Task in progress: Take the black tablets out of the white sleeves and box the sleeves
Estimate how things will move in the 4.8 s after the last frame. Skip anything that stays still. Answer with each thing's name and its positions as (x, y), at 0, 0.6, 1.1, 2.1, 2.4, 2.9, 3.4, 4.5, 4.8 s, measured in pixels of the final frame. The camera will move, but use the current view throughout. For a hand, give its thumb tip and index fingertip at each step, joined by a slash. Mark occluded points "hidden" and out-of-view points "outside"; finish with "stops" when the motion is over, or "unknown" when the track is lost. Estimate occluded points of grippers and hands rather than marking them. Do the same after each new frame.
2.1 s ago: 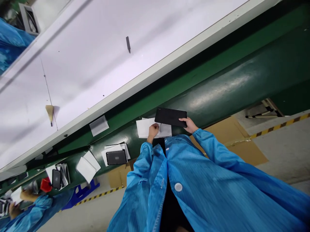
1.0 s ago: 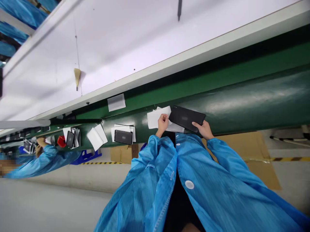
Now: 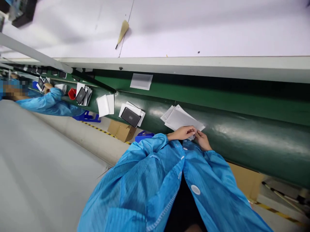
white sleeve: (188, 122) (182, 125) (180, 126) (180, 126) (180, 126) (180, 126) (180, 126) hidden hidden
black tablet: (131, 117) (131, 117) (145, 108) (203, 119) (203, 120) (204, 120) (191, 123) (188, 124) (189, 126)
white sleeve: hidden hidden (129, 114) (130, 113) (130, 113) (131, 109) (156, 121) (161, 117) (171, 115)
left hand: (193, 133)/(195, 132) (137, 125)/(137, 124) (149, 120)/(150, 120) (139, 117)/(138, 116) (139, 116)/(137, 115) (142, 115)/(142, 114) (164, 121)/(163, 122) (172, 120)/(171, 121) (181, 125)/(180, 126)
right hand: (192, 132)/(192, 133) (197, 130)/(199, 132) (176, 124)/(175, 122) (201, 126)/(203, 127) (201, 127)/(203, 128) (202, 127)/(205, 128) (197, 129)/(197, 127) (192, 128)/(192, 128) (185, 127)/(185, 126)

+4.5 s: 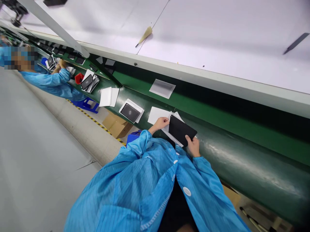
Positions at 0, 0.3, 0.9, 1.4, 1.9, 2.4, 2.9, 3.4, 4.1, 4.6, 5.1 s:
white sleeve: (159, 117) (168, 118) (179, 124) (178, 132) (178, 131) (178, 133) hidden hidden hidden hidden hidden
white sleeve with tablet inside: (162, 89) (162, 89) (162, 89) (162, 89) (169, 92) (179, 106) (176, 127) (175, 130) (172, 138) stops
black tablet: (130, 112) (130, 112) (130, 112) (130, 112) (130, 112) (130, 112) (130, 112) (130, 113) (154, 114) (174, 123) (177, 126)
left hand: (168, 123)/(167, 124) (176, 129)/(175, 130) (183, 137)/(183, 137) (171, 110)/(173, 105) (171, 108)/(173, 100) (169, 124)/(172, 114) (158, 134)/(161, 129) (135, 122)/(135, 120) (154, 126)/(154, 127) (143, 121)/(141, 119) (137, 115)/(138, 116)
right hand: (185, 134)/(184, 135) (179, 132)/(179, 132) (184, 131)/(188, 133) (189, 139)/(187, 141) (191, 138)/(190, 140) (179, 120)/(178, 121) (181, 130)/(179, 134) unknown

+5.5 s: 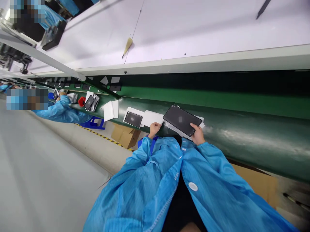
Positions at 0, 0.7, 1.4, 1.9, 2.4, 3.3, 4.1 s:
black tablet: (182, 120) (182, 122) (179, 127) hidden hidden hidden hidden
white sleeve: (153, 120) (157, 122) (166, 125) (170, 127) (173, 129) (181, 128) (181, 128)
black tablet: (133, 119) (133, 119) (133, 119) (133, 119) (133, 119) (133, 119) (184, 113)
left hand: (161, 125)/(159, 127) (164, 122)/(163, 125) (176, 130)/(176, 131) (179, 133)/(178, 134) (173, 130)/(173, 131) (137, 126)/(137, 126) (166, 129)/(166, 126)
right hand: (189, 123)/(190, 123) (187, 125)/(189, 124) (180, 127)/(180, 131) (177, 130)/(179, 127) (184, 129)/(186, 129) unknown

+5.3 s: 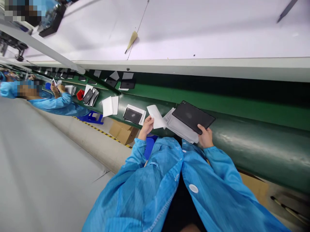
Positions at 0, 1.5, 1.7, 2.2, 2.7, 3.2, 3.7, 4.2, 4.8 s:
black tablet: (194, 117) (206, 122) (207, 128) (208, 130) (206, 129) (195, 129) hidden hidden hidden
white sleeve: (156, 117) (172, 121) (172, 121) (173, 122) (173, 124) (176, 121) (180, 123) (188, 128) (185, 126)
left hand: (153, 118)/(152, 119) (182, 128)/(182, 129) (181, 128)/(182, 129) (180, 127)/(182, 129) (180, 124)/(182, 125) (182, 125)/(182, 126) (190, 129)/(191, 131) (144, 123)/(144, 120) (136, 121)/(138, 121)
right hand: (197, 124)/(200, 124) (208, 129)/(211, 130) (210, 134)/(212, 135) (209, 137)/(212, 137) (207, 136)/(209, 137) (194, 132)/(197, 135) (188, 130)/(189, 132) (200, 138)/(203, 139) (196, 129)/(197, 130)

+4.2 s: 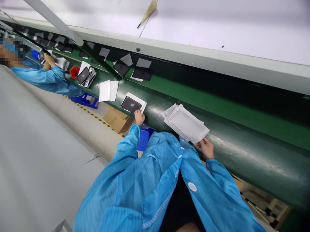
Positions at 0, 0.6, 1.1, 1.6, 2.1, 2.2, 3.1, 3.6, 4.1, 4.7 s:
black tablet: (131, 105) (132, 105) (181, 109) (198, 117) (193, 118) (192, 118) (184, 121) (186, 124) hidden hidden
white sleeve: hidden hidden (133, 104) (134, 103) (136, 103) (142, 104) (162, 124) (179, 117) (186, 124) (184, 126)
left hand: (142, 114)/(143, 111) (135, 111)/(136, 111) (171, 122)/(172, 122) (143, 111)/(142, 109) (145, 105)/(143, 107) (150, 107)/(147, 109) (169, 117)/(165, 120) (181, 123)/(176, 125) (183, 128)/(179, 129) (175, 119)/(175, 120)
right hand: (197, 138)/(198, 139) (195, 128)/(195, 129) (175, 116)/(174, 114) (192, 124)/(193, 123) (190, 125)/(191, 123) (191, 125)/(191, 124) (185, 128)/(185, 130) (183, 126)/(182, 128) (182, 128)/(185, 128) (189, 127)/(190, 128)

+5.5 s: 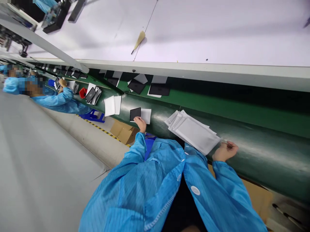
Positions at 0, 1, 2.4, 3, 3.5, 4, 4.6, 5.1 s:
black tablet: (136, 114) (200, 122) (190, 126) (185, 126) (188, 131) (196, 133) hidden hidden
white sleeve: (145, 116) (154, 112) (154, 120) (158, 121) (169, 118) (180, 125) (200, 137) (196, 137)
left hand: (140, 118)/(142, 118) (165, 116)/(165, 113) (161, 125)/(162, 125) (165, 125)/(165, 126) (174, 128)/(173, 128) (185, 135)/(184, 135) (178, 119)/(180, 120) (166, 96)/(164, 95)
right hand: (220, 140)/(225, 143) (200, 131)/(202, 129) (191, 131)/(193, 129) (185, 131)/(185, 126) (182, 133)/(184, 131) (186, 133)/(188, 137) (211, 145)/(213, 145) (207, 147)/(207, 148)

